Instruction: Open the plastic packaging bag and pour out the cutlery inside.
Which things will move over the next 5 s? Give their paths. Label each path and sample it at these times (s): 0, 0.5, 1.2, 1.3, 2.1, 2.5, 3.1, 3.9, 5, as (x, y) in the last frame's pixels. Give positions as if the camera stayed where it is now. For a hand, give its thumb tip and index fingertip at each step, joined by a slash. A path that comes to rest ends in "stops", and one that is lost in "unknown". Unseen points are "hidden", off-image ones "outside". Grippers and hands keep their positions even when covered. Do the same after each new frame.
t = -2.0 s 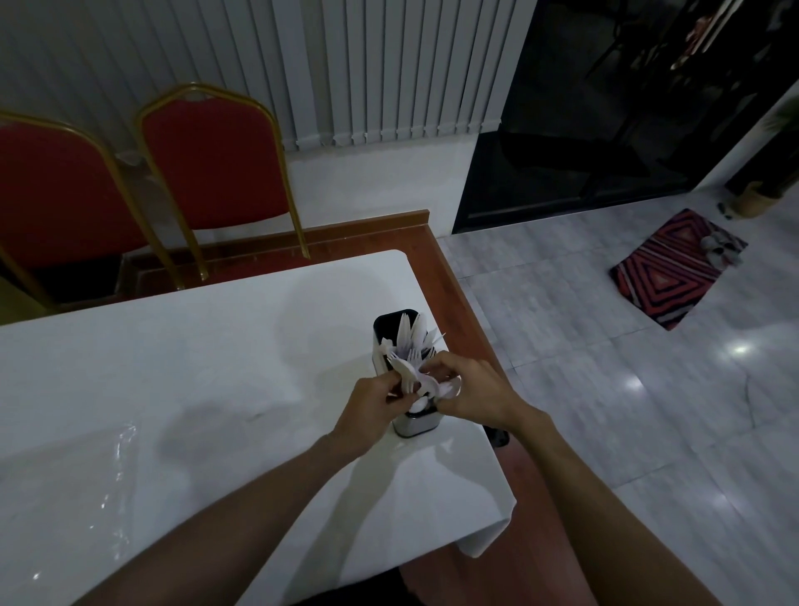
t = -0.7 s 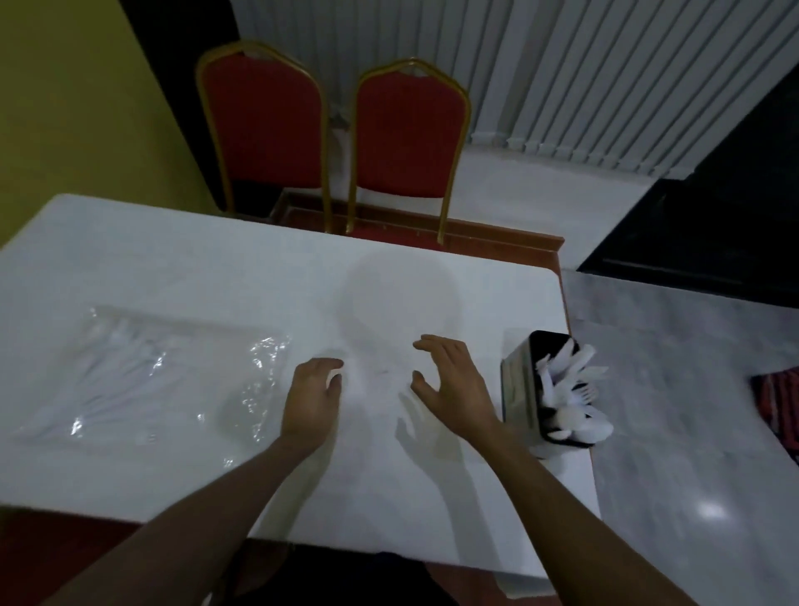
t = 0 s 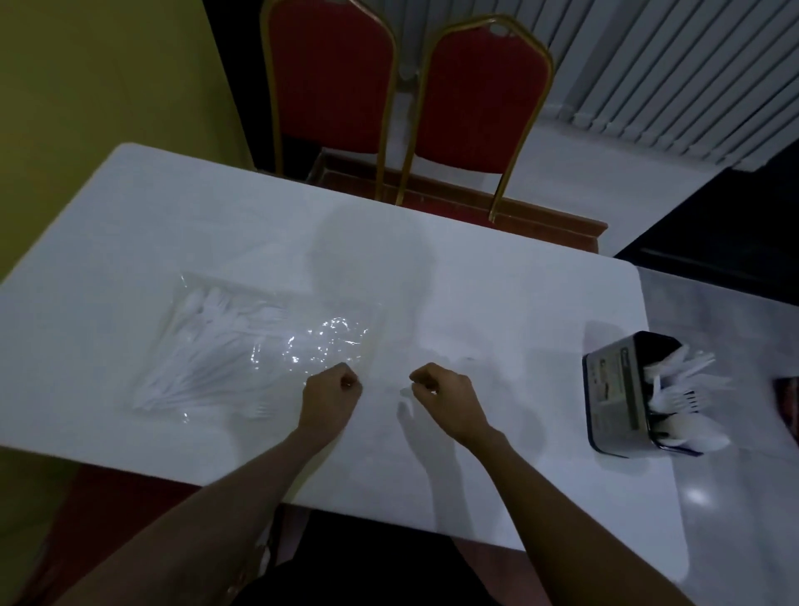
clear plastic bag: (256, 356) (306, 366) (303, 365) (303, 365) (303, 367) (304, 366) (305, 365) (317, 365) (363, 387)
pile of white plastic cutlery: (206, 352) (277, 367) (292, 371) (293, 371) (293, 372) (292, 368) (292, 371) (299, 371) (329, 377)
left hand: (350, 388)/(353, 392) (416, 369)/(417, 368) (418, 381)/(422, 384) (424, 384)/(424, 383) (419, 379)/(425, 384) (414, 381)/(427, 390) (424, 388)/(429, 393) (428, 360)/(414, 358) (281, 369)/(253, 372)
right hand: (414, 384)/(412, 378) (429, 367)/(424, 369) (433, 380)/(426, 380) (437, 382)/(430, 381) (443, 381)/(422, 373) (445, 379)/(426, 379) (438, 385)/(433, 392) (452, 352)/(460, 356) (503, 352)/(436, 372)

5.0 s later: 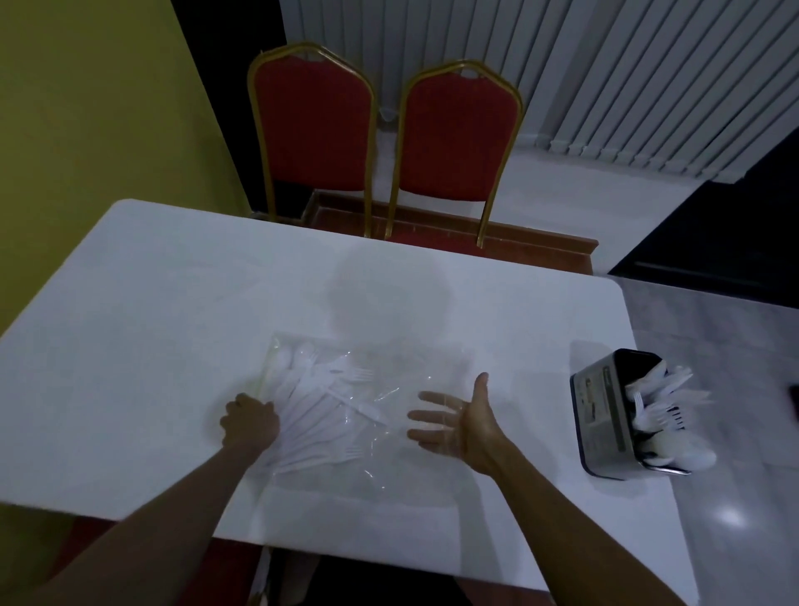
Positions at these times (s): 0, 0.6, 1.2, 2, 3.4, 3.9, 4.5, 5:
clear plastic bag: (362, 419) (402, 401) (403, 402) (367, 401) (360, 383) (352, 383) (330, 393) (297, 391)
pile of white plastic cutlery: (315, 412) (362, 392) (380, 405) (403, 415) (416, 407) (441, 416) (464, 423) (468, 433)
left hand: (266, 406)/(239, 411) (319, 355)/(317, 358) (360, 357)/(373, 368) (289, 356)/(297, 359) (299, 321)/(299, 334) (289, 342)/(281, 366) (270, 342)/(261, 347) (242, 355)/(174, 334)
right hand: (481, 377)/(418, 401) (431, 408)/(427, 443) (412, 380)/(408, 409) (459, 407)/(465, 403) (424, 398)/(426, 381) (371, 454)/(386, 380) (408, 414)/(397, 410) (487, 448)/(443, 423)

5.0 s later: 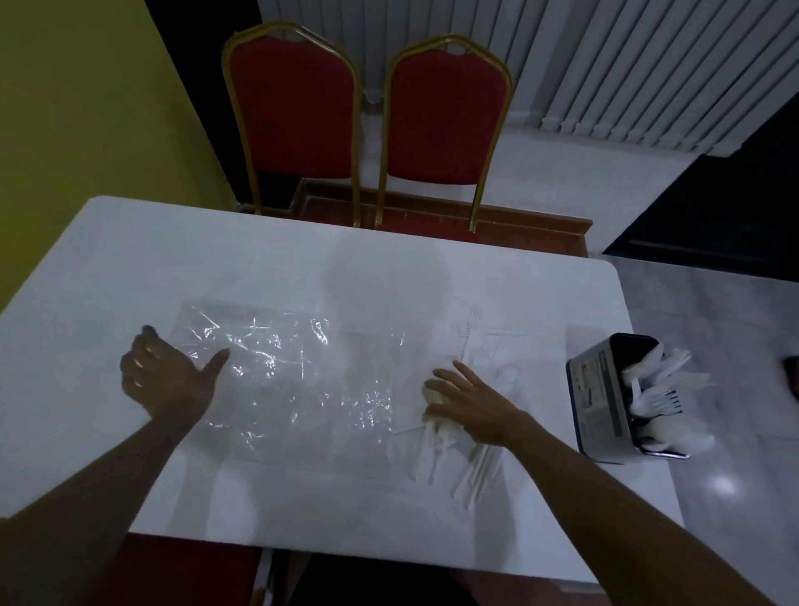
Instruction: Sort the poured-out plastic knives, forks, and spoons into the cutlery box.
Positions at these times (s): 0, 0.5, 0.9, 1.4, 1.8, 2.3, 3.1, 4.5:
clear plastic bag: (287, 390) (262, 400) (202, 387) (219, 388) stops
pile of white plastic cutlery: (464, 425) (459, 405) (451, 395) (459, 392) (457, 392) (450, 398) (463, 392) (460, 389)
left hand: (227, 356)/(153, 338) (373, 412)/(349, 374) (316, 388)/(290, 358) (413, 427)/(390, 427) (394, 389)/(381, 393) (424, 413)/(412, 374) (429, 430)/(428, 419) (443, 414)/(433, 412)
right hand: (484, 439)/(439, 416) (436, 421)/(435, 378) (423, 405)/(418, 374) (467, 331)/(475, 340) (495, 337)/(491, 321) (450, 376)/(463, 371) (491, 401)/(492, 401) (507, 362)/(507, 378)

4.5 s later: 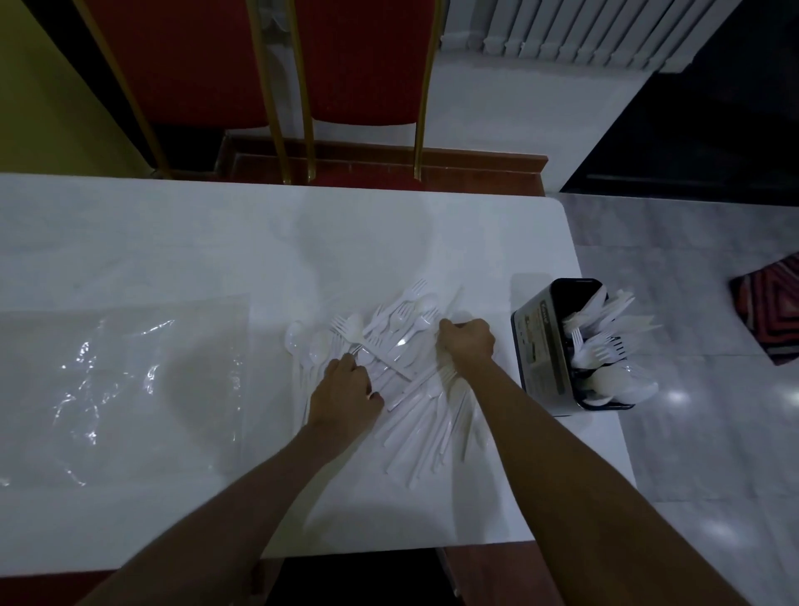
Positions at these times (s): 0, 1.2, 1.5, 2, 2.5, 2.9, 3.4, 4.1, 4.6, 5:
bunch of white plastic knives: (449, 327) (477, 355) (463, 356) (465, 387) (443, 405) (436, 407) (444, 401) (644, 267) (615, 271) (601, 296)
bunch of white plastic knives: hidden hidden hidden (402, 386) (375, 381) (352, 393) (350, 385) (477, 245) (571, 261) (586, 287)
left hand: (375, 390)/(365, 389) (407, 393)/(401, 396) (384, 407)/(376, 405) (402, 410)/(381, 409) (377, 413)/(363, 416) (356, 430)/(351, 429) (353, 421)/(346, 417) (506, 290)/(498, 285) (585, 295)/(581, 296) (588, 316)/(582, 315)
right hand: (445, 323)/(445, 341) (473, 348)/(468, 356) (461, 356)/(460, 360) (449, 396)/(465, 396) (428, 417)/(452, 409) (415, 420)/(440, 418) (430, 411)/(443, 426) (636, 279)/(652, 272) (623, 286)/(626, 273) (604, 326)/(611, 316)

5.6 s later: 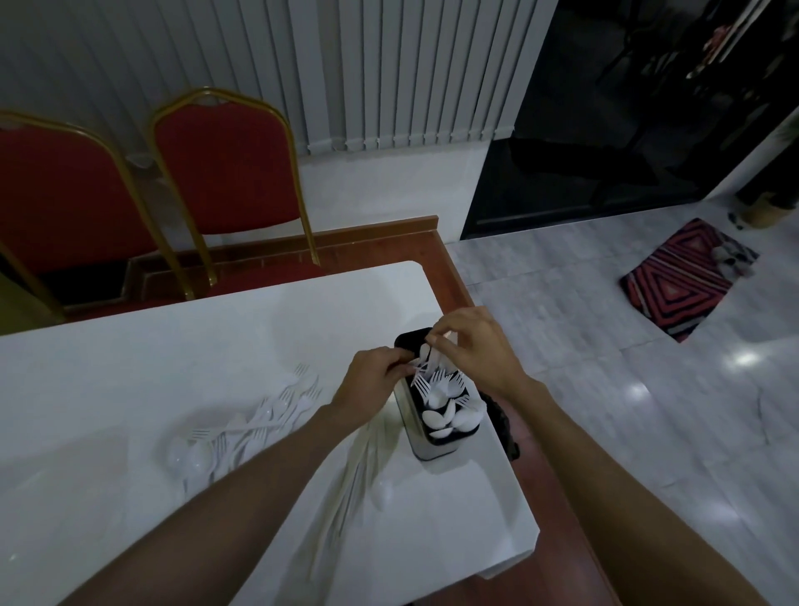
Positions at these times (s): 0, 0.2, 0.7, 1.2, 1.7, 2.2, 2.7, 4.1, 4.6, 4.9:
bunch of white plastic knives: hidden hidden hidden (362, 475) (372, 460) (360, 469) (371, 465) (353, 463) (447, 324) (489, 299)
bunch of white plastic knives: hidden hidden hidden hidden hidden (324, 483) (323, 492) (295, 489) (316, 334) (352, 314)
left hand: (411, 366)/(415, 356) (373, 376)/(380, 356) (350, 394)/(358, 383) (333, 514)/(308, 508) (299, 511)/(295, 517) (307, 505)/(293, 508) (310, 516)/(305, 506) (296, 507)/(268, 520) (329, 365)/(329, 366) (364, 336)/(366, 344)
right hand: (429, 338)/(429, 339) (403, 346)/(416, 340) (419, 354)/(426, 342) (365, 479)/(376, 483) (361, 467)/(375, 481) (343, 471)/(361, 477) (348, 479)/(361, 479) (342, 477)/(347, 475) (417, 343)/(427, 336) (469, 314)/(478, 309)

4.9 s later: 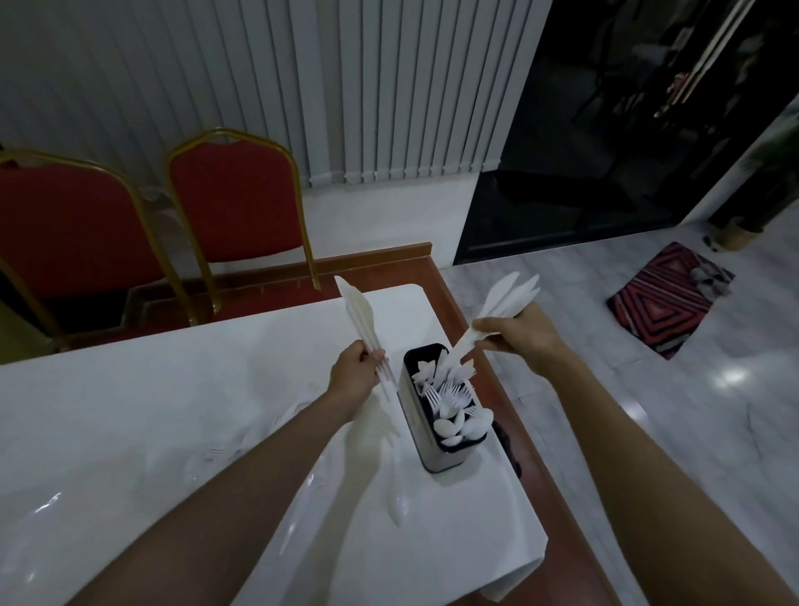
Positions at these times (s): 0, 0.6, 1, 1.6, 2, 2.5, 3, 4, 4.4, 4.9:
pile of white plastic cutlery: (237, 462) (237, 462) (237, 462) (237, 462) (237, 462) (237, 462) (254, 466) (234, 476) stops
bunch of white plastic knives: (492, 315) (450, 352) (450, 360) (443, 375) (455, 364) stops
bunch of white plastic knives: (366, 331) (414, 336) (431, 366) (428, 377) stops
bunch of white plastic spoons: hidden hidden hidden hidden hidden hidden (324, 477) (299, 459) (305, 451) (297, 444)
left hand: (378, 351)/(380, 359) (419, 361)/(419, 361) (417, 377)/(429, 364) (421, 374)/(428, 372) (348, 411)/(353, 396) (299, 518)/(285, 521) (255, 533)/(257, 506) (242, 550)/(233, 554) (235, 539)/(226, 555) (242, 530)/(233, 557)
right hand: (476, 328)/(484, 323) (445, 379)/(451, 369) (448, 361)/(441, 341) (435, 363)/(427, 350) (401, 375)/(394, 366) (393, 468)/(403, 457) (338, 493)/(318, 471) (282, 469)/(291, 489) (305, 468)/(307, 485) (274, 479)/(287, 490)

